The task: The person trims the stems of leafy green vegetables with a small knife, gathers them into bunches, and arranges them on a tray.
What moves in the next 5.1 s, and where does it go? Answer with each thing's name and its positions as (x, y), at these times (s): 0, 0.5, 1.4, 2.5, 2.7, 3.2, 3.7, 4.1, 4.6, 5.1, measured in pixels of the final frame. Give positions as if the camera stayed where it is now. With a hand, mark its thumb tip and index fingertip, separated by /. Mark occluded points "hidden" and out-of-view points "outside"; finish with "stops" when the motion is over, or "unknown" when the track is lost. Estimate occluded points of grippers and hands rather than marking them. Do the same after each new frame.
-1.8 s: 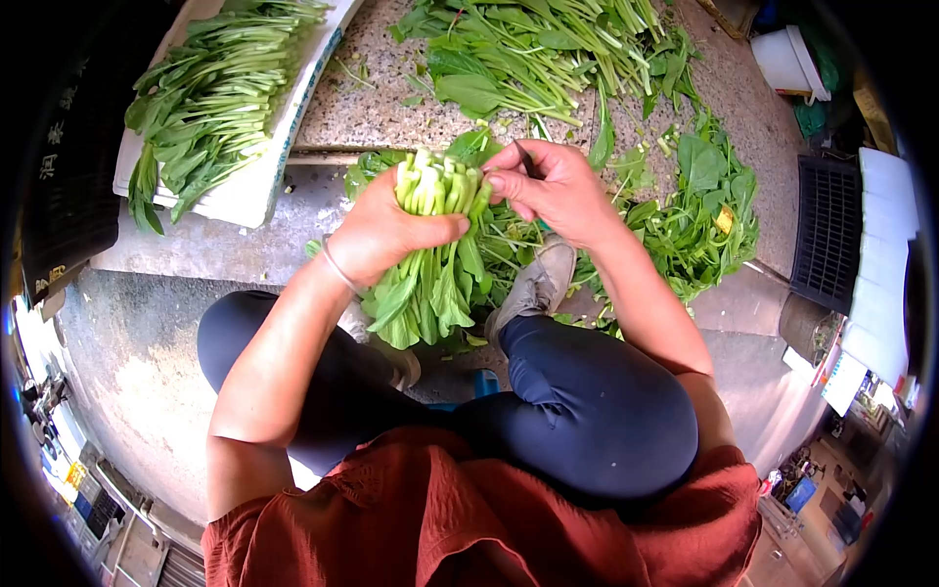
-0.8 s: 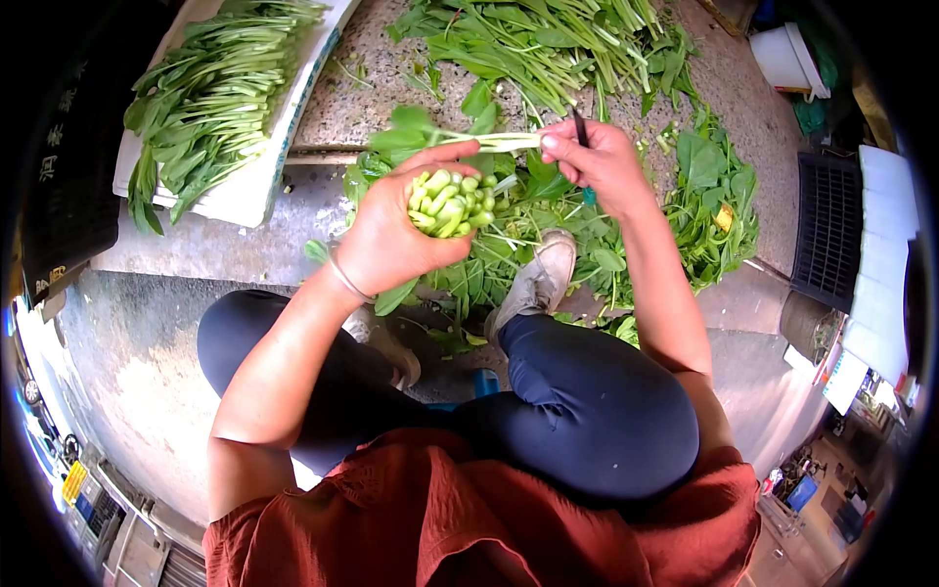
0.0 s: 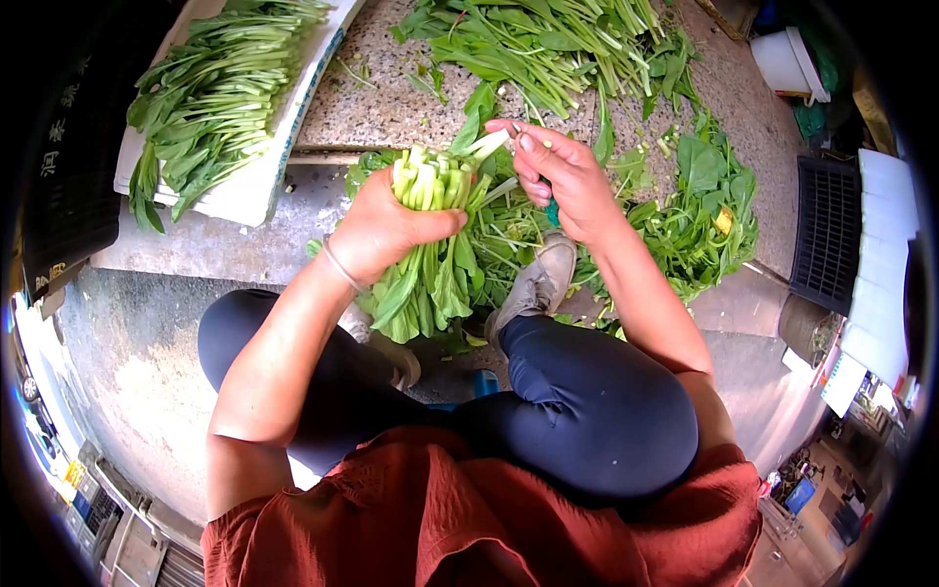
small knife with teal handle: (543, 183) (541, 188) (568, 106) (553, 170) (548, 190) (548, 193) (548, 196) (543, 197) (541, 194) (575, 130)
thick leafy green stalk: hidden hidden (520, 73) (475, 128) (472, 121) (486, 140) (491, 145) (483, 151) (483, 149) (480, 142)
right hand: (520, 144)/(492, 127) (511, 145)/(490, 133) (537, 114)/(544, 101) (521, 136)/(515, 108) (528, 143)/(509, 96) (504, 157)/(492, 115) (525, 158)/(493, 137) (519, 145)/(490, 131) (514, 145)/(497, 146) (530, 139)/(525, 125)

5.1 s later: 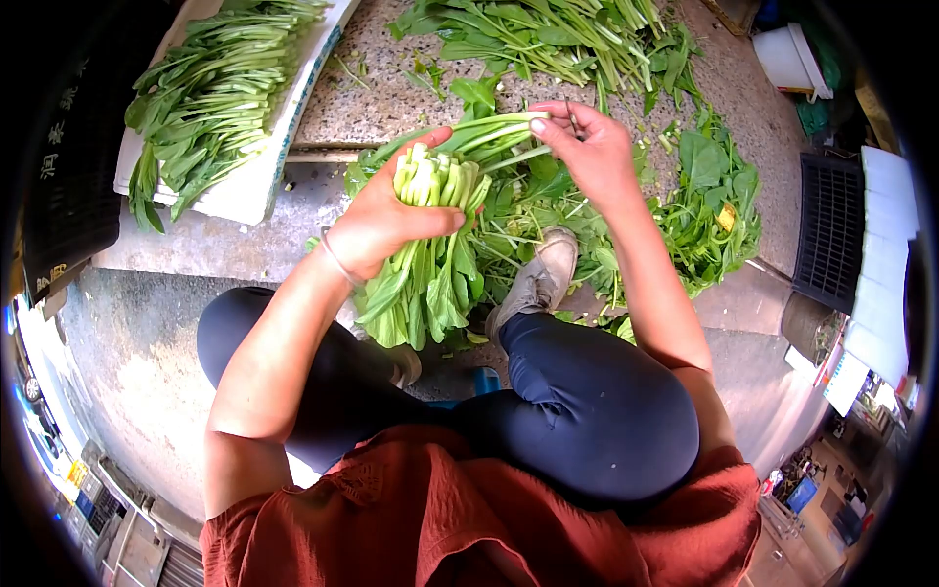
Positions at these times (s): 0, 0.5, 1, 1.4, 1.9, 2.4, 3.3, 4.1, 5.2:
small knife with teal handle: (574, 125) (539, 169) (520, 162) hidden hidden hidden (725, 87) (659, 77) hidden
large bunch of leafy greens: (424, 242) (416, 240) (421, 243) (463, 261) (514, 258) (545, 240) (626, 73) outside outside
thick leafy green stalk: (477, 138) (482, 215) hidden hidden hidden hidden hidden hidden hidden
left hand: (456, 214)/(456, 147) (442, 223)/(457, 177) (452, 224)/(462, 181) (504, 229)/(498, 155) (542, 222)/(537, 179) (559, 223)/(535, 168) (647, 114)/(612, 20) outside (425, 22)/(429, 22)
right hand: (527, 135)/(523, 120) (505, 186)/(491, 173) (485, 176)/(473, 163) (457, 214)/(457, 155) (505, 189)/(507, 153) (541, 176)/(536, 156) (695, 32)/(675, 12) (634, 38)/(619, 36) (613, 151)/(617, 151)

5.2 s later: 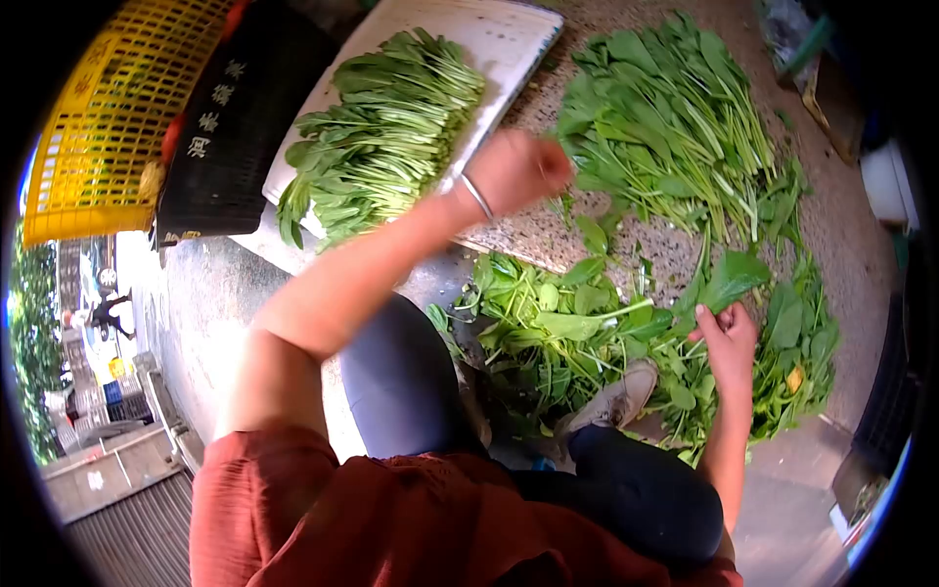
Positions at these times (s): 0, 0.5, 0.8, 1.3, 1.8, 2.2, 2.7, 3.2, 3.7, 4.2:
small knife with teal handle: hidden (618, 349) (631, 330) (629, 322) (659, 331) (723, 201) (704, 321) (646, 288) (743, 192) (745, 194)
single leafy green stalk: hidden (541, 259) (534, 288) (564, 291) (363, 73) hidden hidden hidden hidden hidden
small bunch of leafy greens: hidden hidden hidden hidden hidden (658, 193) (651, 265) (613, 292) (580, 268) (549, 296)
left hand: (559, 172)/(562, 170) (554, 232)/(575, 230) (549, 278)/(568, 269) (566, 298)/(581, 294) (421, 97)/(440, 74) (621, 189)/(635, 172) (669, 268)/(668, 258) (626, 285)/(632, 284) (604, 275)/(594, 269) (609, 333)/(616, 310)
right hand: (697, 311)/(702, 311) (599, 323)/(596, 299) (628, 275)/(608, 247) (621, 273)/(603, 250) (660, 263)/(650, 248) (707, 197)/(714, 194) (717, 256)/(688, 246) (648, 289)/(633, 257) (717, 180)/(727, 169) (721, 181)/(726, 172)

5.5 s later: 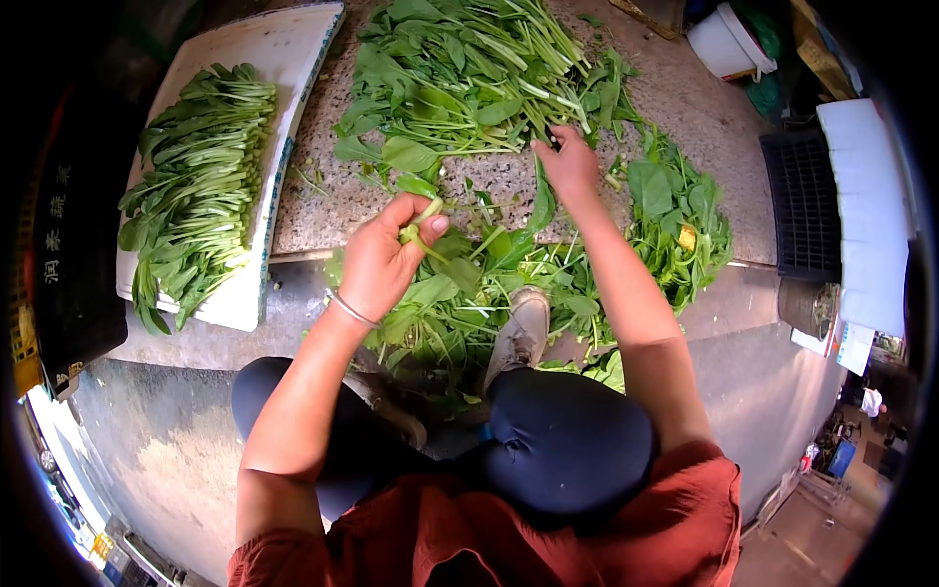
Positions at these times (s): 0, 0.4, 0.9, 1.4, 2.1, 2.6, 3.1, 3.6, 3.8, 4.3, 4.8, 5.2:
small knife with teal handle: (555, 142) (534, 174) (487, 251) (486, 227) (557, 140) (546, 223) (453, 295) (465, 280) (464, 256) (488, 243) (509, 232) (481, 285)
small bunch of leafy greens: (418, 238) (414, 250) (408, 251) (412, 252) (394, 236) (422, 256) (381, 310) (363, 332) (366, 301) (356, 255) (367, 281) (396, 265)
pale-stemmed leafy stalk: (514, 73) (526, 84) (426, 212) (424, 211) hidden hidden hidden hidden hidden hidden hidden hidden
pale-stemmed leafy stalk: hidden hidden hidden hidden hidden hidden hidden hidden hidden (502, 72) (435, 250) (438, 228)
left hand: (446, 223)/(432, 218) (434, 234)/(447, 206) (431, 229)/(421, 208) (423, 225)/(413, 223) (412, 218)/(399, 224) (447, 247)/(449, 203) (414, 294)/(398, 270) (375, 277)/(391, 263) (352, 240)/(370, 226) (383, 202)/(383, 198) (417, 265)/(421, 243) (426, 259)/(425, 253)
right hand: (537, 139)/(555, 131) (565, 143)/(570, 135) (472, 206)/(442, 195) (441, 234)/(446, 213) (543, 136)/(555, 133) (497, 215)/(498, 196) (438, 284)/(404, 246) (426, 280)/(413, 242) (428, 274)/(419, 251) (566, 107)/(568, 105) (473, 216)/(463, 221) (446, 240)/(422, 230)

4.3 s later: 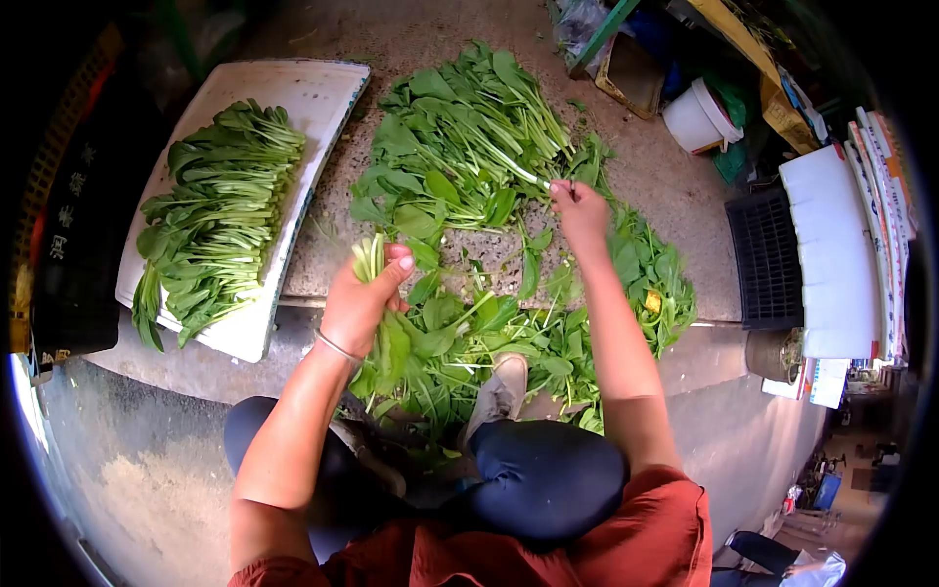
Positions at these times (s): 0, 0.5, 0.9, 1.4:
small knife with teal handle: (489, 300) (505, 293) (479, 336) (488, 220)
small bunch of leafy greens: (379, 301) (383, 325) (409, 314) (409, 303)
pale-stemmed leafy stalk: (502, 156) (444, 304) (447, 286) (428, 287)
left hand: (407, 259)/(405, 256) (428, 315)/(432, 297) (436, 310)/(433, 307) (433, 295)/(428, 299)
right hand: (553, 190)/(554, 187) (477, 278)/(467, 282) (453, 296)/(432, 287) (479, 226)/(482, 211)

